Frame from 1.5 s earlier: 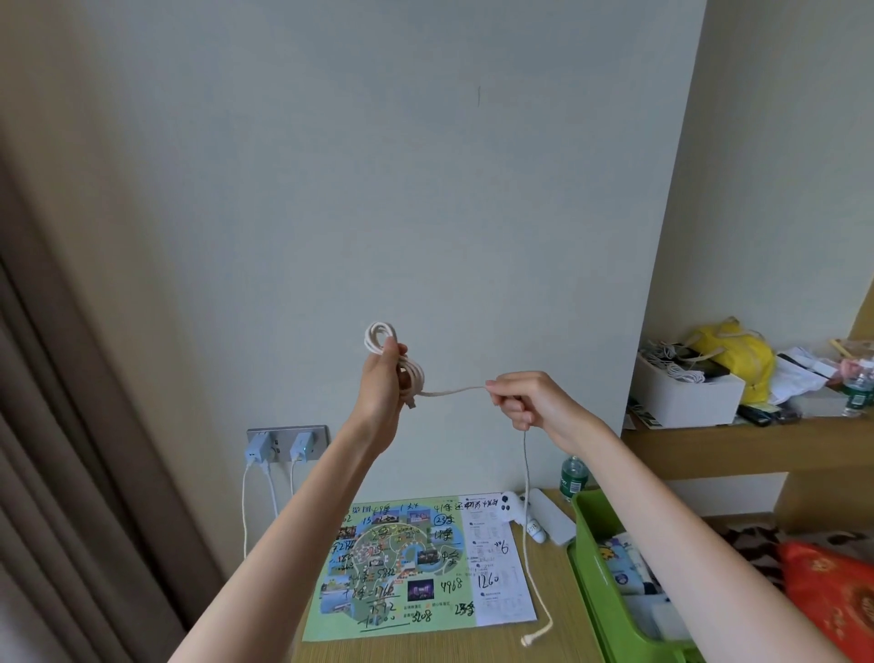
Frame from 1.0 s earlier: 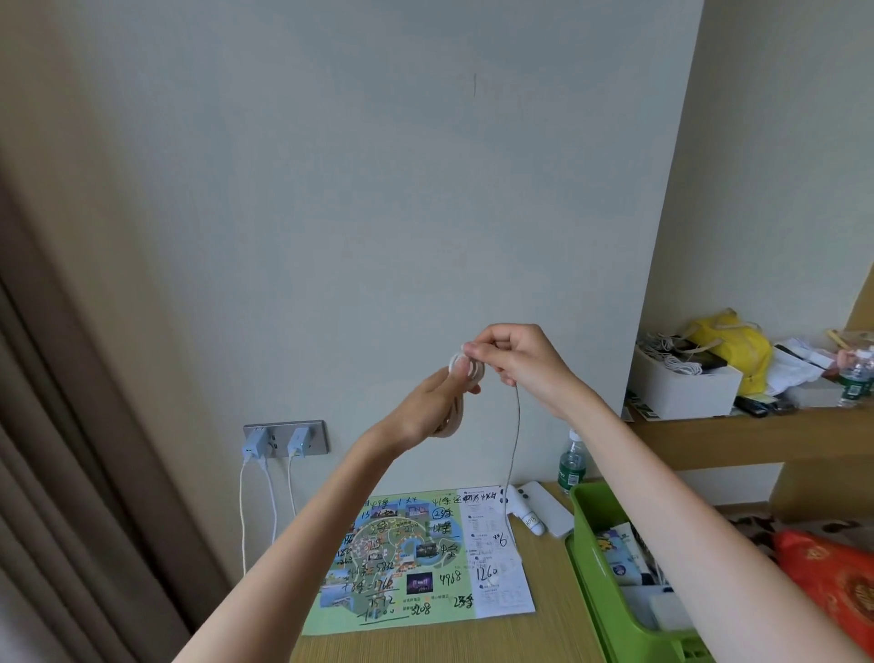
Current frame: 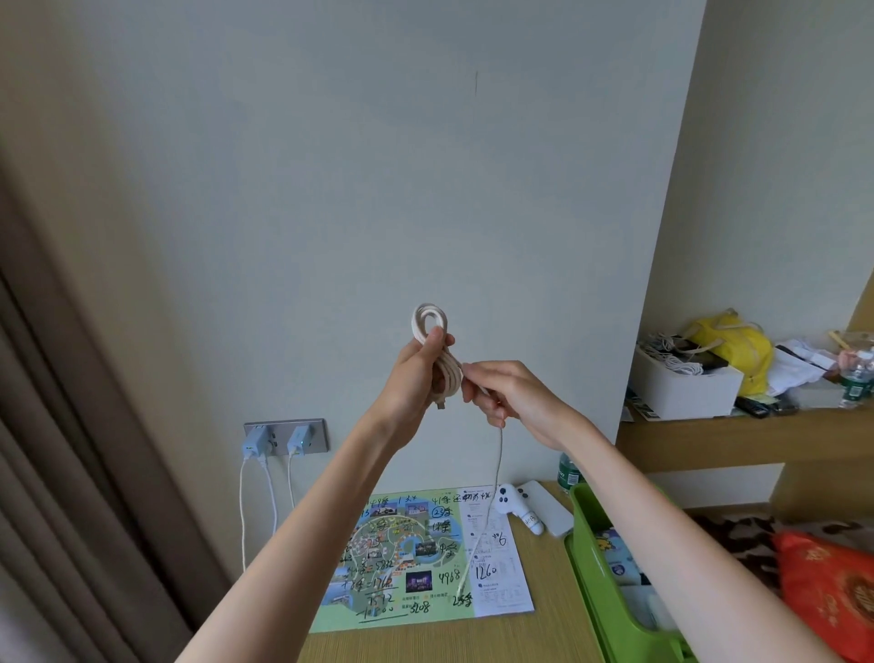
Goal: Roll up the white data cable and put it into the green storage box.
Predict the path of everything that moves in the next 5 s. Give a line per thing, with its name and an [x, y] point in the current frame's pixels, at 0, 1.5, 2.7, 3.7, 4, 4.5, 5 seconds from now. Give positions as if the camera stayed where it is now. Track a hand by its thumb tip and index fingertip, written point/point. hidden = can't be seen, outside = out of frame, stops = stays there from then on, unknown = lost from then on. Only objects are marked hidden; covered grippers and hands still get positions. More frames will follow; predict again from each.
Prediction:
white data cable: [438, 350] [435, 356] [451, 368] [492, 372] [474, 341] [452, 360] [454, 369]
left hand: [439, 328]/[454, 347] [439, 334]/[458, 338] [463, 371]/[461, 362] [502, 399]/[468, 357] [487, 360]/[472, 343] [473, 362]/[447, 362] [485, 376]/[455, 366]
right hand: [461, 364]/[468, 399] [476, 354]/[469, 385] [470, 352]/[475, 356] [481, 356]/[479, 364] [479, 365]/[475, 379] [479, 361]/[475, 357] [475, 361]/[475, 370]

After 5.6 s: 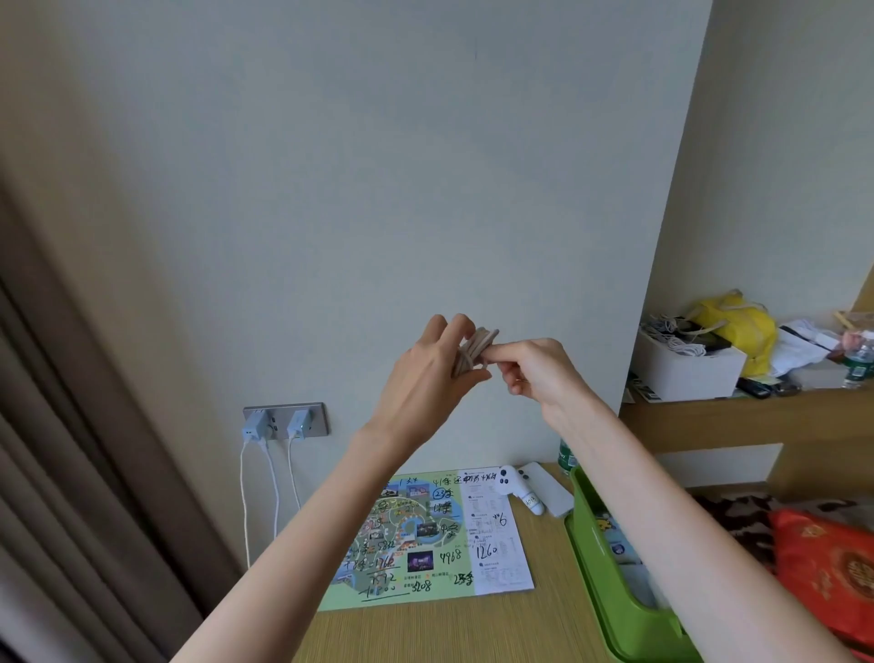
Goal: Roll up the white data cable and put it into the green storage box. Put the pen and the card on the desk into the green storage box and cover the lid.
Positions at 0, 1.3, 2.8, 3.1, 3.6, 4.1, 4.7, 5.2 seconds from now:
white data cable: [474, 349] [644, 492] [612, 508] stops
slim pink pen: hidden hidden outside outside outside outside outside [558, 513]
thick white pen: hidden hidden outside outside outside outside outside [576, 537]
white marker with black cap: hidden hidden outside outside outside outside outside [627, 506]
ribbed gray-brown strip: hidden hidden outside outside outside outside outside [649, 495]
left hand: [488, 371]/[470, 337] [645, 498]/[639, 485] outside outside outside outside outside [573, 533]/[572, 552]
right hand: [481, 358]/[491, 363] [664, 488]/[657, 485] outside outside outside outside outside [628, 509]/[638, 517]

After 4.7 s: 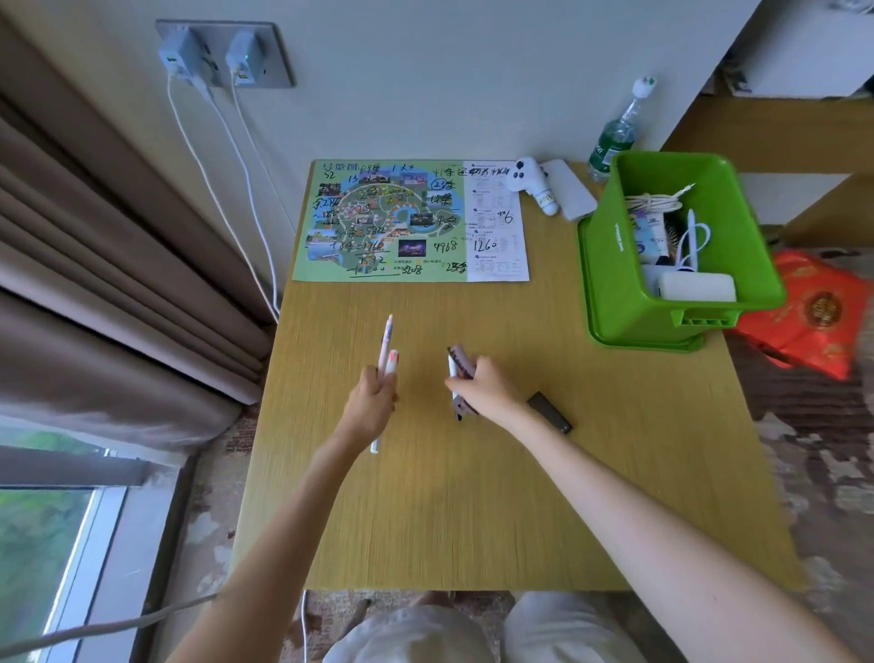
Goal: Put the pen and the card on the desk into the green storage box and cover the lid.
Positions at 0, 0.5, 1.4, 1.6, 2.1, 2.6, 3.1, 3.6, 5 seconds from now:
green storage box: [679, 249] [679, 249] [679, 249] [679, 249] [679, 249] [679, 249] [679, 249] [677, 256] [484, 289]
slim pink pen: [385, 347] [586, 197] [651, 216] stops
thick white pen: [385, 390] [611, 212] [677, 237] stops
white marker with black cap: [455, 387] [675, 197] [682, 234] [682, 234] [682, 234] [682, 234] hidden hidden hidden
ribbed gray-brown strip: [464, 364] [720, 178] [687, 227] stops
dark square card: [550, 413] [550, 413] [550, 413] [550, 413] [543, 422] [536, 279] [703, 288] [474, 351] [474, 351]
left hand: [391, 372]/[390, 387] [602, 215]/[593, 237] [626, 222]/[624, 224] [570, 339]/[574, 327] [528, 432]/[558, 388] [553, 302]/[529, 262] [709, 308]/[691, 253] [650, 247]/[623, 215] [421, 280]/[411, 272]
right hand: [452, 385]/[460, 387] [683, 193]/[694, 202] [711, 243]/[713, 234] [691, 277]/[697, 274] [672, 316]/[679, 305] [666, 337]/[673, 324] [759, 281]/[758, 271] [745, 272]/[756, 256] [537, 306]/[546, 301]

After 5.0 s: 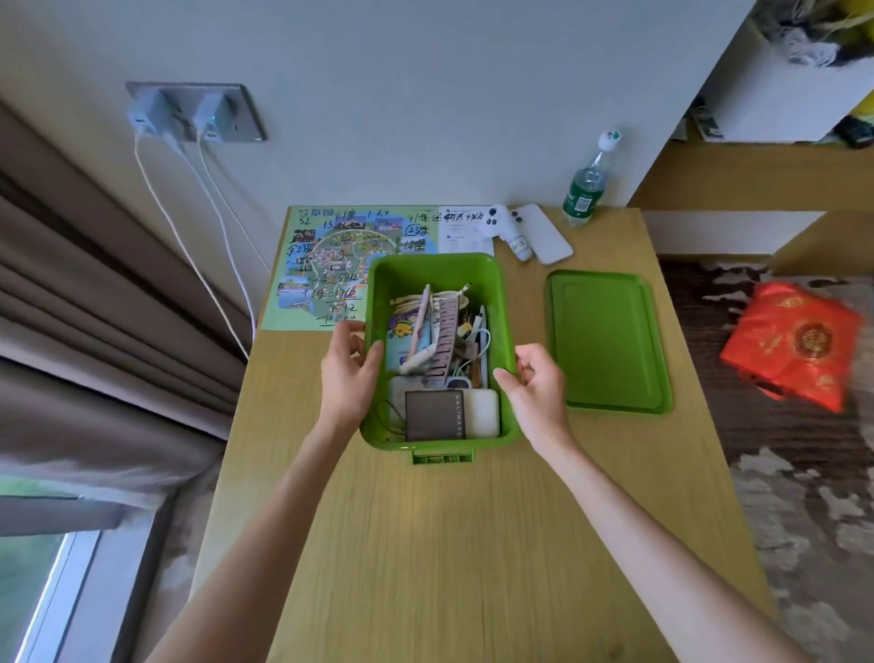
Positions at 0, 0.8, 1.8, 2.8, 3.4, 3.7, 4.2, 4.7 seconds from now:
green storage box: [438, 355] [439, 359] [429, 458] [429, 458] [429, 458] [427, 461] [473, 484] [459, 503]
green box lid: [606, 340] [597, 357] [463, 323] [437, 355] [436, 356] [438, 356] [449, 378] [464, 429]
left hand: [378, 342]/[369, 334] [377, 342]/[370, 336] [360, 307]/[376, 335] [371, 312]/[358, 304] [369, 313]/[362, 305] [377, 257]/[370, 264] [355, 276]/[347, 300] [329, 392]/[342, 428]
right hand: [497, 368]/[505, 363] [544, 383]/[551, 396] [560, 333]/[521, 325] [506, 362]/[518, 358] [503, 354]/[516, 334] [500, 390]/[514, 407] [536, 376]/[549, 396] [530, 364]/[553, 367]

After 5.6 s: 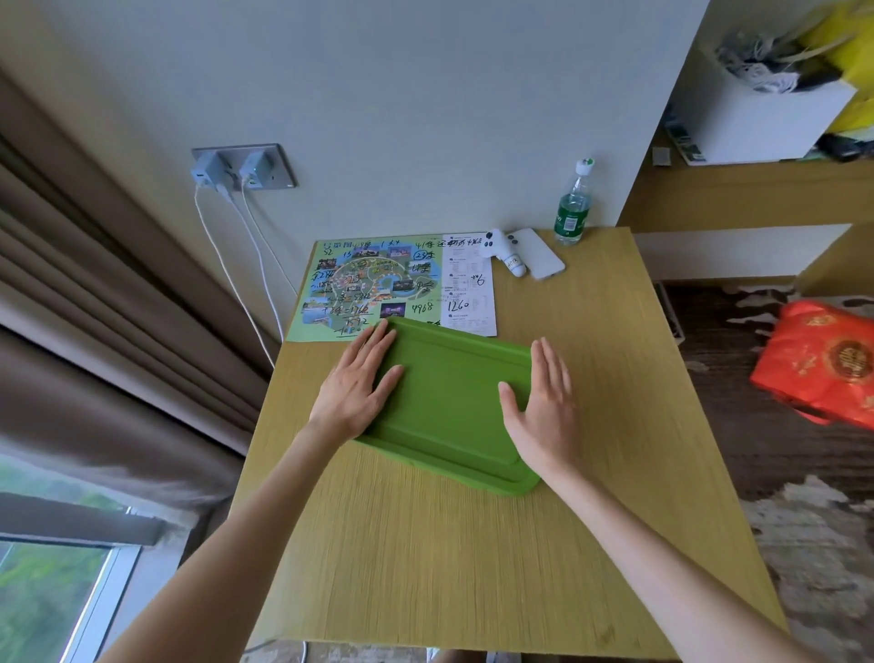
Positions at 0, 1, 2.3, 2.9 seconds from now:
green storage box: [440, 472] [433, 465] [327, 256] [332, 259]
green box lid: [445, 403] [439, 396] [329, 215] [332, 217]
left hand: [399, 365]/[393, 328] [349, 364]/[360, 375] [260, 211]/[267, 224] [264, 214]/[272, 231]
right hand: [504, 381]/[540, 341] [531, 393]/[534, 406] [391, 203]/[405, 213] [390, 200]/[400, 219]

